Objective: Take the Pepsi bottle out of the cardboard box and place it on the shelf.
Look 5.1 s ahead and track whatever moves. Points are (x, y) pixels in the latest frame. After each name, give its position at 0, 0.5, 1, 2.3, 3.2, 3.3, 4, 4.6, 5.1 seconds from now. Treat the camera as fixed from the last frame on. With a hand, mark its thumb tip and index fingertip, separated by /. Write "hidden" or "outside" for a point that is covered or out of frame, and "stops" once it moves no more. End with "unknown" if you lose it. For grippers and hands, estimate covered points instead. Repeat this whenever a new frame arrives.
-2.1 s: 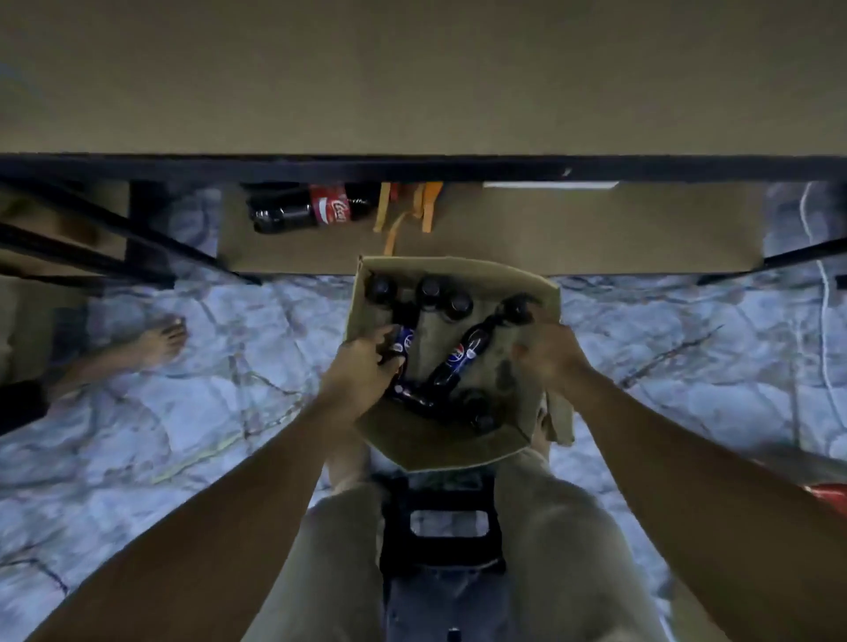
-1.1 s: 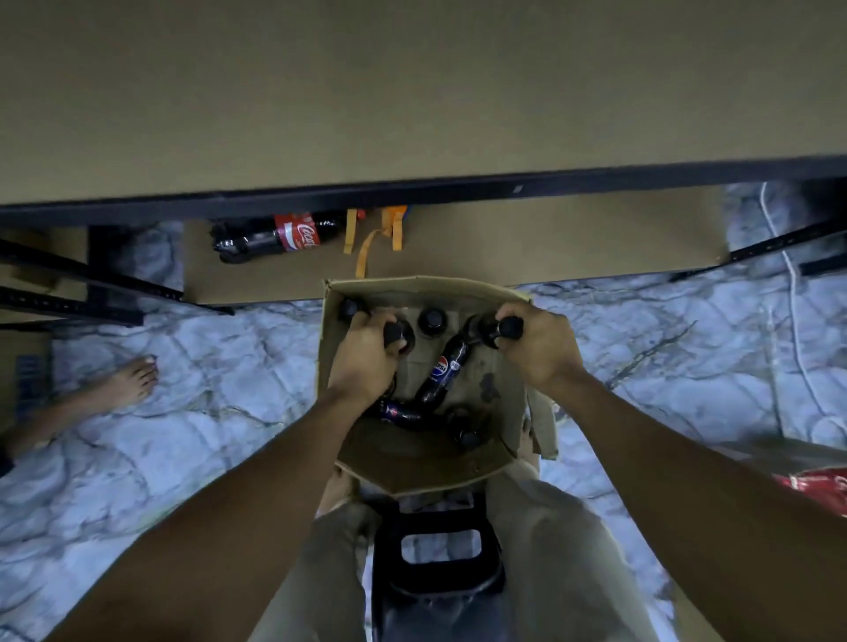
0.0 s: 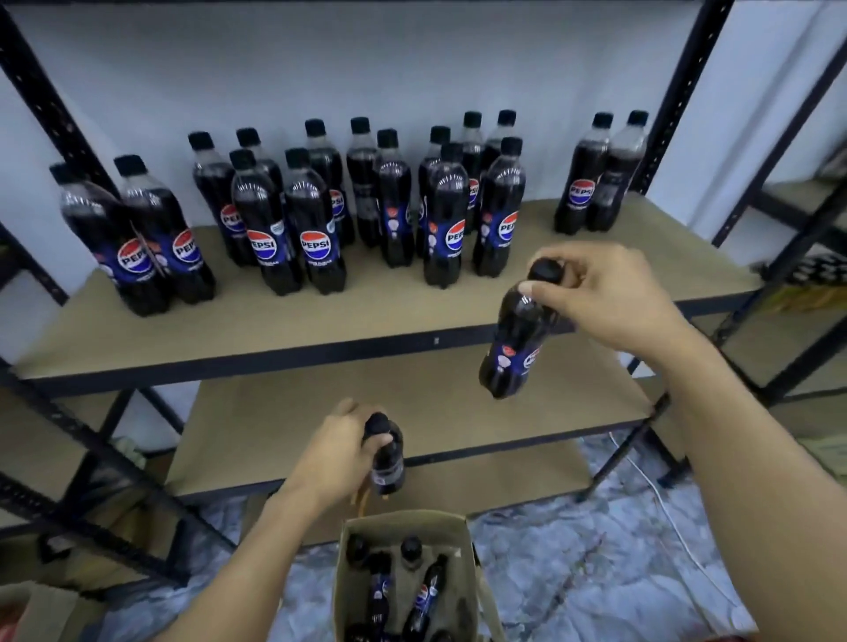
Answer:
Pepsi bottle with black cap: (520, 334) (571, 215) (571, 212) (578, 210) stops
Pepsi bottle with black cap: (385, 455) (397, 447) (401, 430) (557, 213) (541, 214) stops
left hand: (386, 430)/(387, 416) (394, 420)/(398, 408) (396, 408)/(397, 393) (583, 160)/(563, 165) (529, 256)/(521, 235) (491, 302)/(478, 286) (381, 526)/(372, 505) (373, 565)/(366, 571) (366, 550)/(363, 544)
right hand: (526, 288)/(536, 286) (579, 150)/(586, 148) (572, 156)/(586, 155) (577, 289)/(586, 275) (564, 296)/(574, 283) (547, 307)/(555, 291) (454, 509)/(455, 470) (411, 563)/(408, 538) (414, 558)/(405, 548)

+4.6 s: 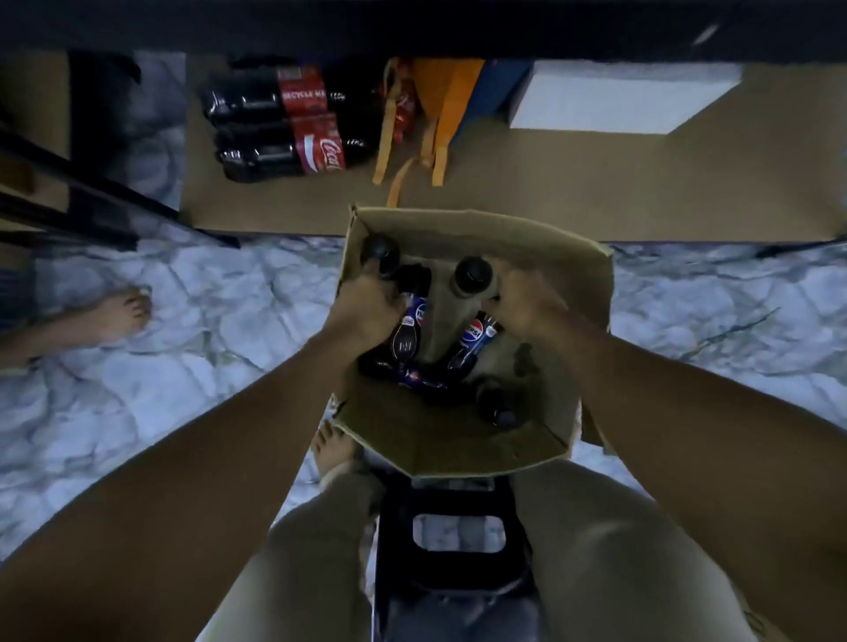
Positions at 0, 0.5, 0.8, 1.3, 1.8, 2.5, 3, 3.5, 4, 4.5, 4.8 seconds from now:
Pepsi bottle with black cap: (472, 275) (472, 279) (503, 296) hidden hidden hidden hidden hidden hidden hidden hidden
Pepsi bottle with black cap: (380, 254) (396, 254) (388, 277) hidden hidden hidden hidden hidden hidden hidden hidden
left hand: (410, 297)/(395, 299) (397, 264)/(393, 252) (389, 293)/(396, 275) unknown
right hand: (481, 304)/(481, 259) (483, 292)/(471, 275) (514, 311)/(505, 288) unknown

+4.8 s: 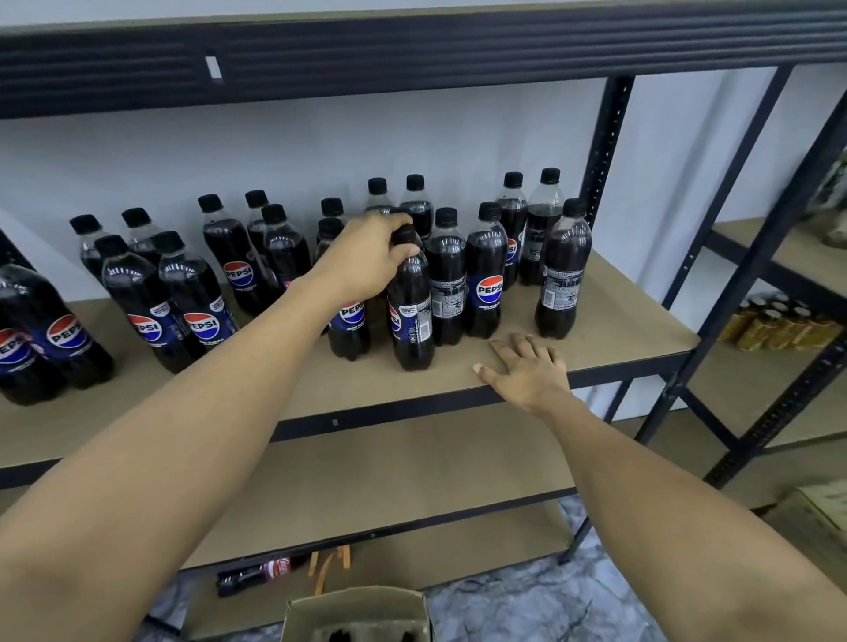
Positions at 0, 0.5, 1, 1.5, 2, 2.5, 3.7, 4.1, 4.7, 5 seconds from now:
Pepsi bottle with black cap: outside outside outside outside outside outside (353, 614) (341, 574) (513, 381) (468, 318)
Pepsi bottle with black cap: outside outside outside outside outside outside outside (240, 592) (363, 510) (365, 513)
left hand: (415, 246)/(411, 227) (364, 327)/(355, 291) (274, 510)/(276, 467) outside outside outside outside/(282, 636) (259, 574)/(260, 562) (360, 483)/(359, 471) (359, 482)/(359, 467)
right hand: (480, 363)/(495, 339) (471, 368)/(486, 347) (363, 499)/(377, 452) outside/(375, 641) outside/(403, 641) outside/(397, 632) (356, 629)/(354, 609) (343, 549)/(359, 554) (511, 317)/(521, 310) (455, 241)/(473, 245)

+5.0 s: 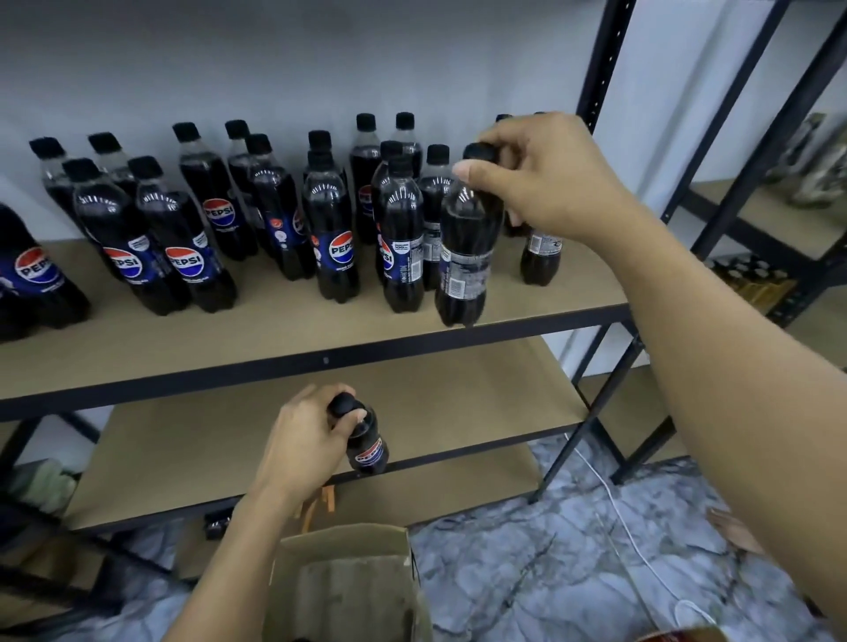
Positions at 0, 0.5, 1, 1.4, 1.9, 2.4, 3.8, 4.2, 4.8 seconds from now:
Pepsi bottle with black cap: (467, 242) (296, 262) (277, 267) (273, 262) (263, 247) (231, 259) stops
Pepsi bottle with black cap: (361, 437) (305, 453) (246, 396) (179, 235) (228, 244) (219, 239) stops
left hand: (355, 409)/(355, 396) (303, 424)/(305, 407) (234, 341)/(233, 330) (154, 151)/(150, 159) (210, 171)/(209, 180) (197, 255)/(178, 209) (276, 607)/(272, 581) outside outside
right hand: (457, 162)/(473, 171) (278, 193)/(314, 204) (265, 201)/(294, 179) (264, 196)/(303, 175) (265, 188)/(292, 182) (268, 211)/(317, 204) (336, 587)/(345, 543) outside/(366, 635) outside

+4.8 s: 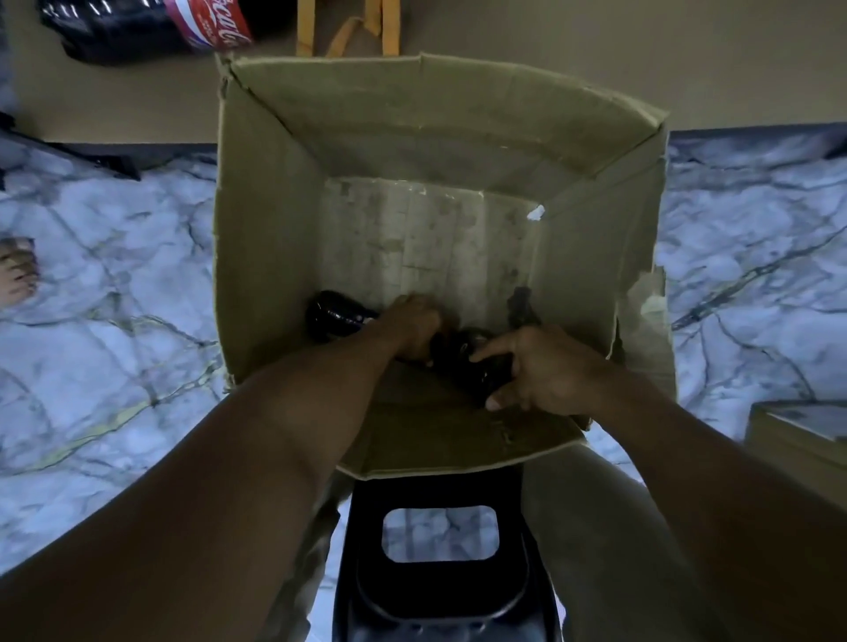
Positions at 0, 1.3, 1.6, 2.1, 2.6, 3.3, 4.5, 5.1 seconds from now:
Pepsi bottle with black cap: (476, 365) (582, 339) hidden hidden hidden hidden hidden hidden
Pepsi bottle with black cap: (364, 326) (354, 295) hidden hidden hidden hidden hidden hidden
left hand: (433, 364)/(443, 337) (353, 331)/(362, 248) unknown
right hand: (490, 408)/(472, 353) (619, 403)/(611, 325) unknown

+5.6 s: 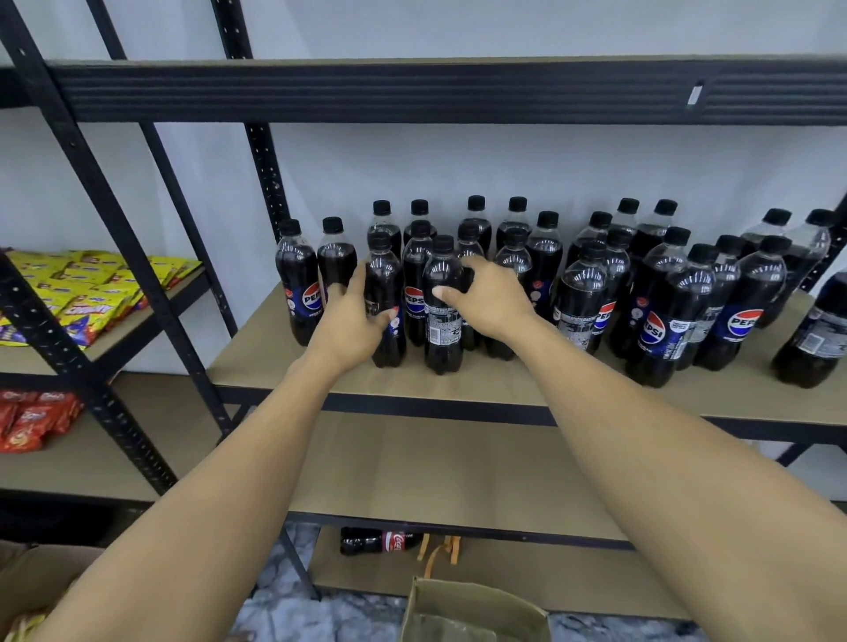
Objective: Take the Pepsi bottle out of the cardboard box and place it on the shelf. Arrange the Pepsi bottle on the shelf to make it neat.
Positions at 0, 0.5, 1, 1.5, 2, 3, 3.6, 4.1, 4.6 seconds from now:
open brown cardboard box: (474, 616) (474, 616) (474, 616) (492, 631) (489, 635) outside outside outside outside
left hand: (393, 308)/(365, 257) (433, 477)/(421, 438) (442, 628)/(437, 587) outside/(411, 626) outside/(408, 626) outside/(491, 621) outside/(703, 622) outside/(788, 637) outside
right hand: (436, 288)/(458, 267) (498, 469)/(508, 426) (550, 641)/(553, 608) outside outside outside outside outside outside

